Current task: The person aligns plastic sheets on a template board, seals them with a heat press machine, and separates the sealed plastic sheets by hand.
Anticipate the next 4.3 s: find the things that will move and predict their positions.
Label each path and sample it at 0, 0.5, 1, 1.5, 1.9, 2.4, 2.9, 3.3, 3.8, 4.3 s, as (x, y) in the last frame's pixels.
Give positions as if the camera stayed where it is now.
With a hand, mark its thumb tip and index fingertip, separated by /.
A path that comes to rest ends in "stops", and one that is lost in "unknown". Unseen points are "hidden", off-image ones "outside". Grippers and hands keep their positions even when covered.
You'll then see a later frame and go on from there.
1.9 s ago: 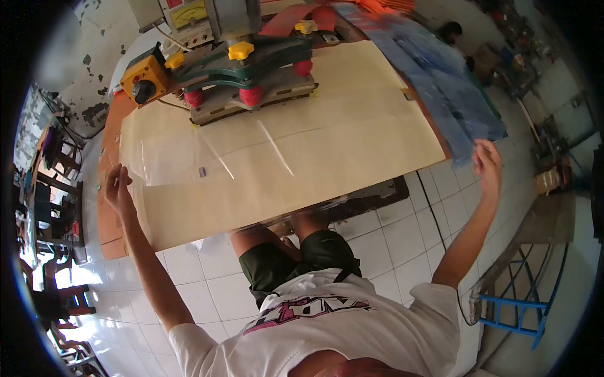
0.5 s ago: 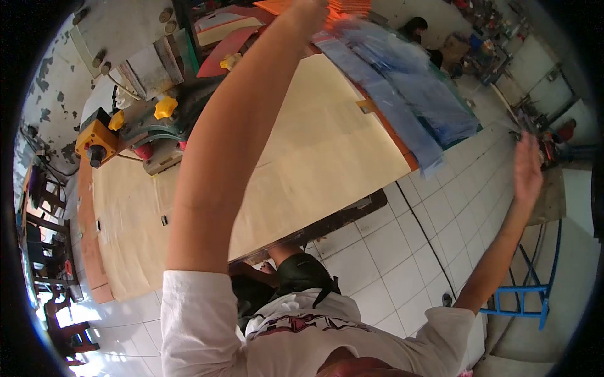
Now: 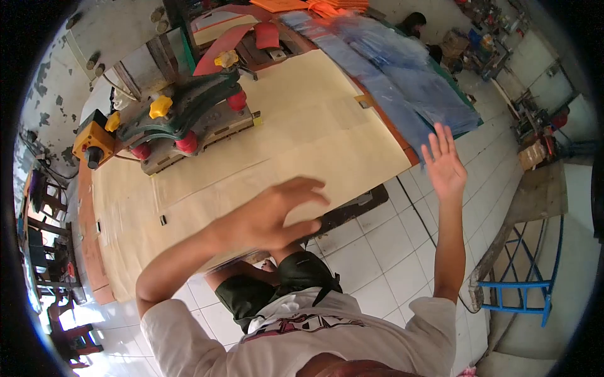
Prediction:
left hand: (313, 224)/(327, 202) (261, 237)/(260, 219) (266, 234)/(262, 216) stops
right hand: (453, 151)/(444, 127) (456, 132)/(471, 122) (367, 59)/(375, 52) (360, 68)/(359, 67) (363, 80)/(364, 79) (341, 59)/(352, 49) (327, 45)/(330, 47) (348, 24)/(351, 28) (303, 54)/(310, 45) (337, 100)/(336, 76)

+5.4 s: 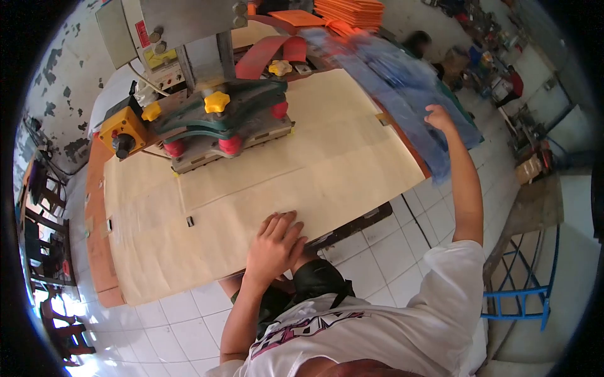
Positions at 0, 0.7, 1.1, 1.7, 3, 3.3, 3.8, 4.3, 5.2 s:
clear plastic sheet: hidden hidden (447, 121) (441, 108) (278, 269) (285, 259) (278, 245) (262, 234) (256, 235)
left hand: (304, 239)/(300, 227) (305, 235)/(301, 224) (303, 235)/(301, 223) (306, 241)/(300, 225) (252, 276)/(226, 256) (249, 278)/(222, 261) (234, 277)/(217, 266) (226, 279)/(212, 268) (217, 279)/(206, 270)
right hand: (424, 116)/(423, 109) (438, 138)/(439, 127) (443, 147)/(437, 131) (459, 84)/(458, 82) (321, 267)/(309, 255) (351, 237)/(340, 230) (339, 239)/(334, 234) (328, 238)/(339, 224) (323, 234)/(333, 221)

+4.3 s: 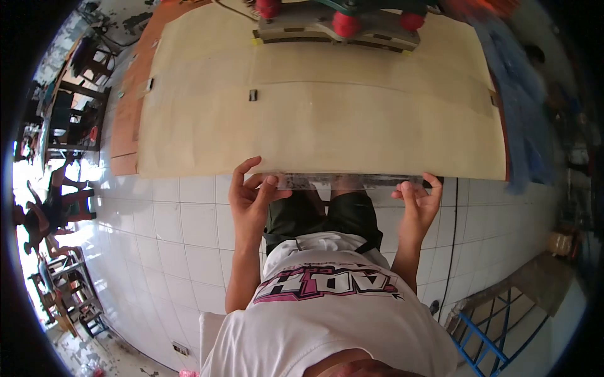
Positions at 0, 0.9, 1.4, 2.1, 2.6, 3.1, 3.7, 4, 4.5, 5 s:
clear plastic sheet: (340, 141) (334, 139) (330, 130) (330, 104) stops
left hand: (272, 177)/(259, 158) (261, 173)/(250, 158) (239, 79)/(240, 69) (255, 65)/(264, 56) stops
right hand: (406, 182)/(423, 173) (405, 175)/(420, 166) (418, 134)/(418, 122) (396, 69)/(394, 67) (398, 67)/(398, 65) (403, 61)/(403, 60) (407, 62)/(405, 59) (394, 70)/(389, 67) (401, 69)/(393, 65) (395, 65)/(394, 63)

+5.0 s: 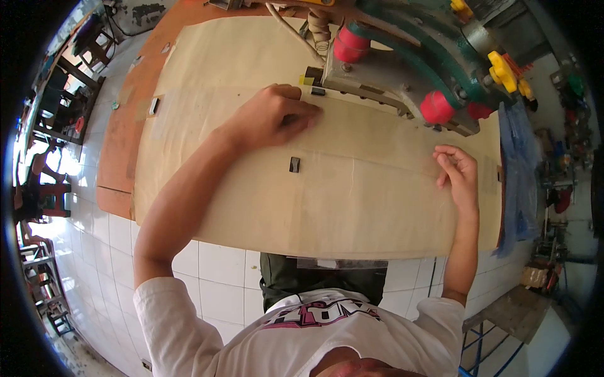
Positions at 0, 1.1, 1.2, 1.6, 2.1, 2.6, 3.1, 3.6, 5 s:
clear plastic sheet: (376, 187) (373, 183) (374, 183) (372, 181) (371, 183) (370, 184) (372, 200) (372, 192) (367, 197)
left hand: (305, 123)/(318, 112) (308, 122)/(320, 109) (305, 121)/(318, 109) (304, 119)/(318, 109) (305, 122)/(315, 112) (307, 123)/(315, 115) (308, 121)/(320, 108) (308, 117)/(301, 106) (299, 112)/(303, 107)
right hand: (440, 155)/(436, 149) (442, 163)/(435, 151) (441, 163)/(434, 151) (441, 163)/(434, 151) (444, 164)/(437, 144) (488, 259)/(464, 213) (408, 260)/(421, 235) (560, 288)/(564, 273) (347, 259)/(336, 255)

